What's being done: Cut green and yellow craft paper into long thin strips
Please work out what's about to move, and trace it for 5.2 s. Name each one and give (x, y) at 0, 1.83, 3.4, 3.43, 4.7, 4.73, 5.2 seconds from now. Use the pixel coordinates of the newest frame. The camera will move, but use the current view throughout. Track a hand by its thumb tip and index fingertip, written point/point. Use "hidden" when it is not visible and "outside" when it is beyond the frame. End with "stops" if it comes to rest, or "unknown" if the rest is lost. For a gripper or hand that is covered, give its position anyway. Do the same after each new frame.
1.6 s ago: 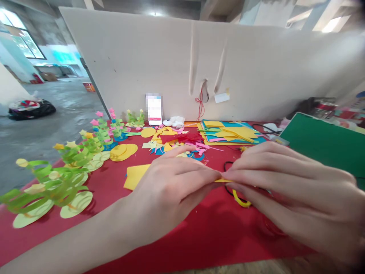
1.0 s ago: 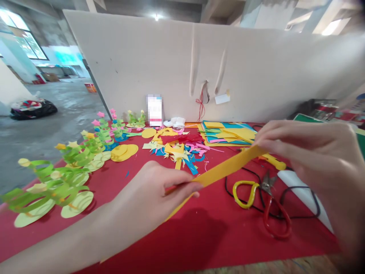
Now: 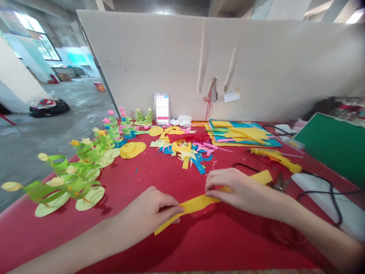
long yellow paper strip: (208, 199) (228, 189) (207, 186) (207, 186) (199, 200) (199, 201) (213, 206)
left hand: (183, 207)/(181, 223) (192, 188)/(192, 193) unknown
right hand: (211, 192)/(212, 198) (222, 185)/(222, 192) (252, 142)/(246, 140) (241, 153)/(236, 150) (207, 199)/(202, 201) (208, 198)/(202, 202) (205, 204)/(200, 205)

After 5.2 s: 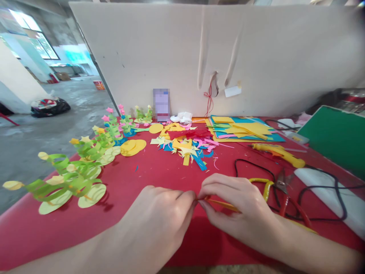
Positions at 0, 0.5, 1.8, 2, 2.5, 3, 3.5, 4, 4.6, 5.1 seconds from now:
long yellow paper strip: (214, 202) (199, 166) (202, 167) (202, 167) (199, 198) (197, 178) (202, 189) (200, 202) (202, 165) (200, 189)
right hand: (206, 200)/(200, 201) (226, 153)/(224, 154) (224, 157)/(220, 158) (225, 153)/(220, 152) (207, 199)/(201, 199) (232, 146)/(230, 148) (216, 189)/(212, 196) (212, 204)/(204, 208) (257, 144)/(249, 145) (206, 189)/(199, 184)

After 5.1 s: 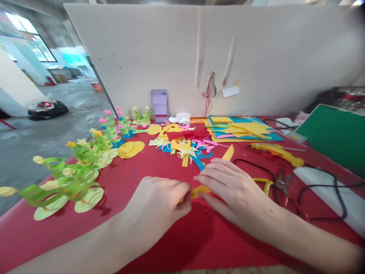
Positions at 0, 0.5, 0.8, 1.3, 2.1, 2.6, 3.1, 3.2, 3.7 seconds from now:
long yellow paper strip: (198, 191) (250, 157) (222, 169) (216, 184) (210, 201) (204, 194) (220, 126) (221, 125) (211, 185)
left hand: (182, 194)/(179, 203) (166, 173)/(163, 181) (192, 183)/(186, 166) (193, 174)/(193, 165) (194, 171)/(198, 167) (169, 147)/(172, 147) (157, 143)/(157, 148) (149, 139)/(145, 152) (203, 206)/(217, 169)
right hand: (204, 191)/(198, 186) (241, 157)/(238, 158) (222, 164)/(216, 167) (204, 187)/(197, 182) (199, 192)/(199, 198) unknown

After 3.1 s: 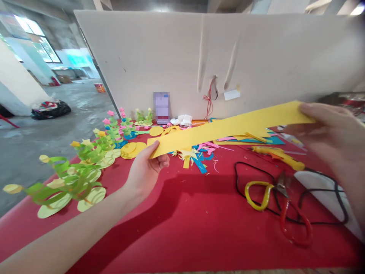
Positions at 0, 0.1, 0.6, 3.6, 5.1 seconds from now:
long yellow paper strip: (222, 129) (222, 128) (213, 186) (166, 141) (124, 258)
left hand: (160, 144)/(160, 149) (153, 140)/(149, 153) (205, 207)/(219, 171) unknown
right hand: (296, 106)/(285, 113) (287, 109)/(281, 114) (214, 184)/(226, 202) (167, 156)/(170, 162) (160, 238)/(172, 236)

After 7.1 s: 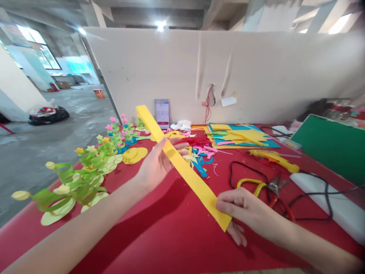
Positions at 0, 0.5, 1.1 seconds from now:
long yellow paper strip: (184, 169) (189, 187) (180, 185)
left hand: (167, 140)/(181, 139) (205, 193)/(208, 195) (201, 196)/(193, 217)
right hand: (216, 202)/(225, 222) (214, 210)/(232, 226) (260, 193)/(257, 190)

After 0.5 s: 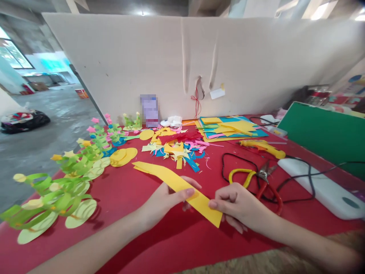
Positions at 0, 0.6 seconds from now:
long yellow paper strip: (180, 185) (170, 184)
left hand: (195, 189)/(199, 190) (192, 193)/(186, 214)
right hand: (205, 205)/(224, 218) (250, 182)/(247, 179)

